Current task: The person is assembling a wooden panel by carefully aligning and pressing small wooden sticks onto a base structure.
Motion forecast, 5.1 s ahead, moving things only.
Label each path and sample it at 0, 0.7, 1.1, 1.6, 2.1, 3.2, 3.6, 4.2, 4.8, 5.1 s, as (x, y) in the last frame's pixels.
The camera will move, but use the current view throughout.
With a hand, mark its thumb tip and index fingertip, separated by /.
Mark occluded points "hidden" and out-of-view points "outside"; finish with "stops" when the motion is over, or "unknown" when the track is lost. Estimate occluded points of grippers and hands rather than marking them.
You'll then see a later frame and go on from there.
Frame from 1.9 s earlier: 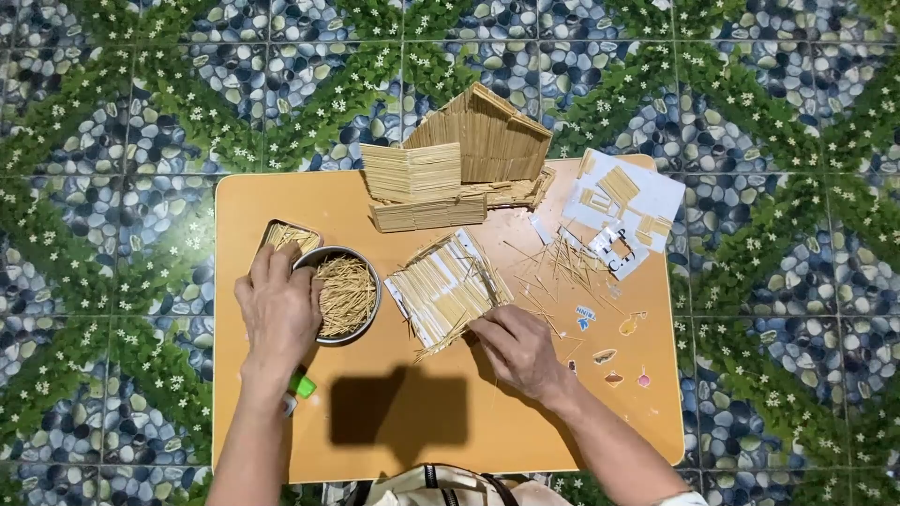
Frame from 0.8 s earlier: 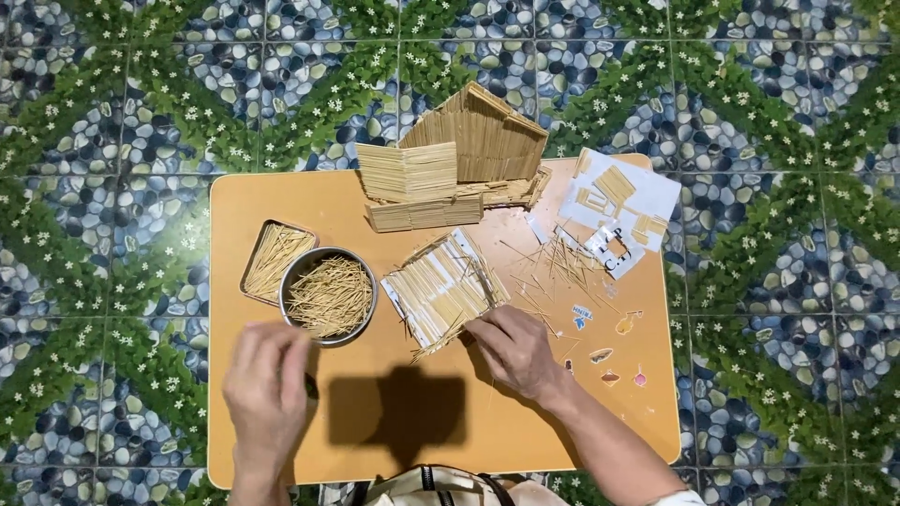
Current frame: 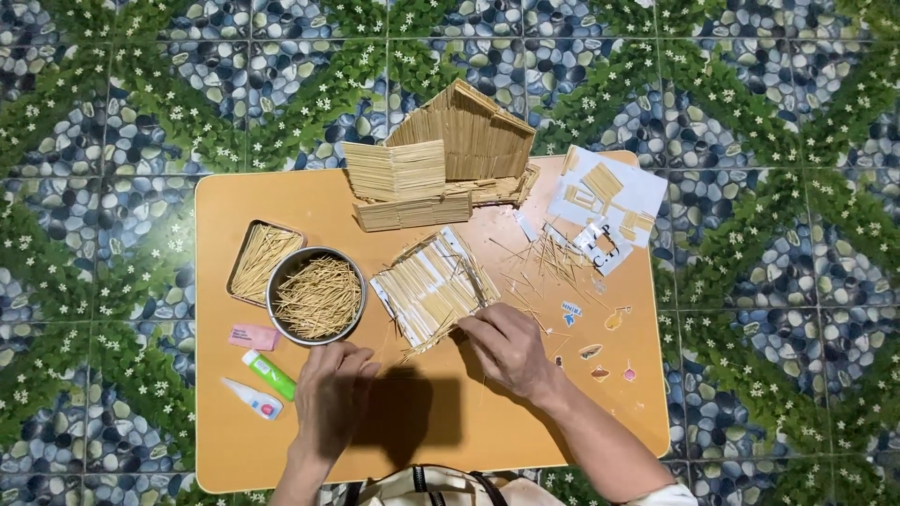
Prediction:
small bunch of toothpicks: (385, 367) (389, 362) (407, 364) (409, 373) (433, 361) (434, 364) (435, 343) (427, 340) hidden hidden
left hand: (376, 362)/(370, 355) (352, 357)/(364, 362) (383, 378)/(388, 380) (404, 398)/(409, 393) (408, 384)/(416, 368) (426, 375)/(428, 365) (409, 364)/(418, 353) (395, 337)/(410, 327) (434, 305)/(433, 309) (417, 323)/(420, 326)
right hand: (471, 326)/(464, 322) (474, 326)/(463, 324) (435, 360)/(460, 369) (432, 378)/(469, 398) (441, 358)/(453, 354) (441, 364)/(448, 373) (462, 333)/(453, 333) (451, 333)/(447, 327) (485, 319)/(470, 314) (481, 301)/(475, 300)

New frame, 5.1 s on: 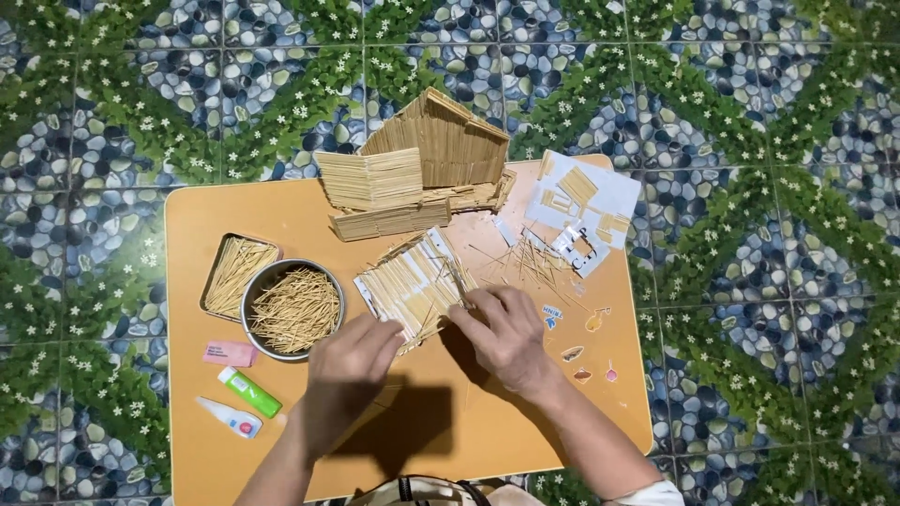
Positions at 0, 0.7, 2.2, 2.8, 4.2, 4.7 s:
left hand: (397, 333)/(400, 336) (384, 365)/(387, 354) (391, 363)/(392, 355) (387, 364)/(396, 356) (386, 377)/(400, 358) (384, 376)/(393, 355)
right hand: (461, 308)/(455, 308) (440, 312)/(440, 318) (435, 341)/(420, 340) (446, 321)/(430, 325) (451, 331)/(439, 338) (446, 326)/(426, 336)

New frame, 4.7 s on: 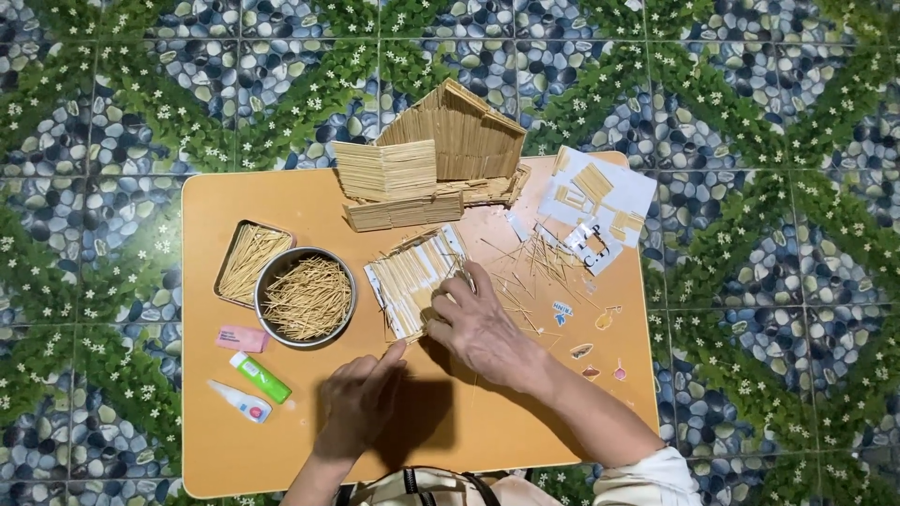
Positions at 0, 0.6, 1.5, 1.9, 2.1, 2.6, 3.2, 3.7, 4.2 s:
single toothpick: hidden hidden (401, 374) (407, 341) (410, 339) (407, 336) hidden hidden hidden
left hand: (394, 366)/(404, 345) (373, 372)/(380, 359) (368, 378)/(378, 380) (388, 358)/(387, 352) (397, 350)/(393, 346) (390, 349)/(390, 338) (361, 388)/(368, 376) (374, 388)/(381, 379) (383, 381)/(393, 381)
right hand: (457, 318)/(437, 327) (451, 313)/(434, 319) (414, 363)/(433, 377) (425, 334)/(427, 331) (431, 327)/(429, 322) (451, 327)/(434, 318) (460, 325)/(435, 324) (454, 324)/(434, 322) (416, 357)/(437, 371)

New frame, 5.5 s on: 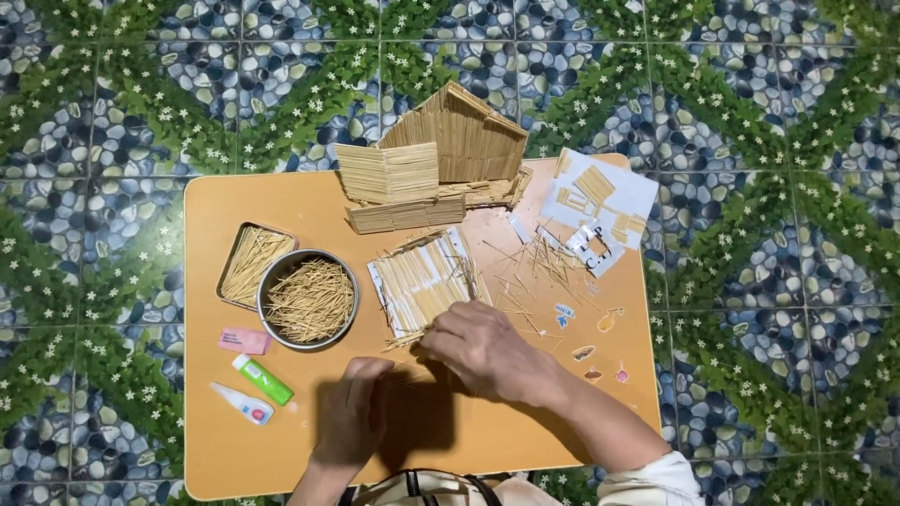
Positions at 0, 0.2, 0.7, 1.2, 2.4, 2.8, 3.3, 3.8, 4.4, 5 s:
single toothpick: (414, 360) (414, 358) (410, 334) hidden hidden hidden hidden hidden hidden hidden
left hand: (377, 382)/(389, 365) (399, 372)/(401, 354) (388, 350)/(394, 336) (382, 361)/(388, 356) (404, 381)/(401, 382) (399, 371)/(396, 365) (391, 357)/(392, 337) (394, 358)/(397, 338) (379, 381)/(381, 374) (388, 392)/(394, 383)
right hand: (427, 345)/(427, 344) (429, 345)/(441, 354) (443, 320)/(436, 322) (454, 327)/(437, 323) (437, 351)/(440, 366) (433, 341)/(437, 354) (453, 328)/(433, 321) (444, 328)/(431, 323) (441, 352)/(444, 352) (443, 372)/(439, 386)

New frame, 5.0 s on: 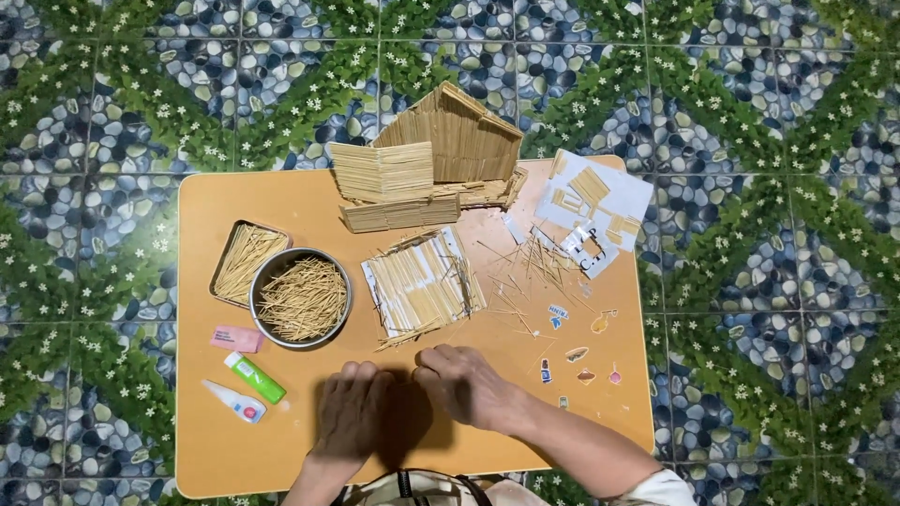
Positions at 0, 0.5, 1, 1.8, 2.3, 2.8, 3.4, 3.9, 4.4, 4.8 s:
single toothpick: hidden (406, 363) (412, 338) hidden hidden hidden hidden hidden hidden hidden
single toothpick: hidden hidden hidden hidden hidden (405, 351) (412, 337) (415, 335) hidden hidden
left hand: (381, 392)/(388, 383) (374, 376)/(383, 368) (384, 347)/(384, 349) (385, 373)/(394, 368) (383, 394)/(395, 378) (374, 353)/(374, 365) (387, 338)/(380, 344) (376, 344)/(387, 336) (371, 396)/(383, 382) (375, 387)/(383, 389)
right hand: (437, 373)/(432, 387) (434, 351)/(432, 356) (438, 342)/(438, 342) (430, 372)/(446, 394) (426, 377)/(435, 392) (433, 357)/(438, 364) (436, 348)/(440, 355) (439, 339)/(439, 338) (441, 342)/(441, 343) (433, 355)/(434, 361)

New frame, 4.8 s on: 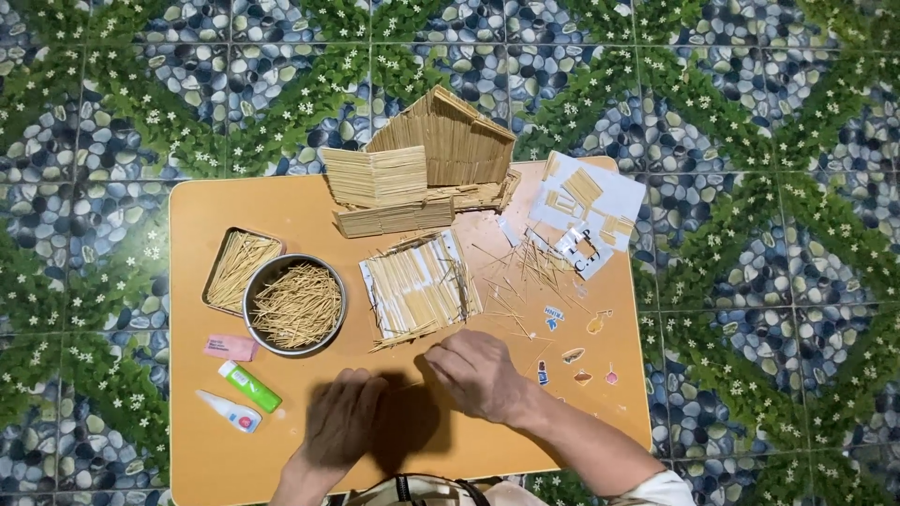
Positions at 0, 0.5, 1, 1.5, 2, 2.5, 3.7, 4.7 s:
left hand: (372, 391)/(380, 393) (361, 341)/(369, 366) (372, 352)/(369, 370) (420, 404)/(421, 388) (402, 394)/(404, 383) (420, 412)/(425, 400) (422, 388)/(422, 383) (384, 351)/(384, 357)
right hand: (429, 358)/(431, 364) (437, 351)/(433, 355) (444, 354)/(451, 356) (453, 379)/(468, 381) (458, 373)/(459, 380) (448, 375)/(469, 390) (458, 377)/(465, 393) (418, 366)/(426, 368)

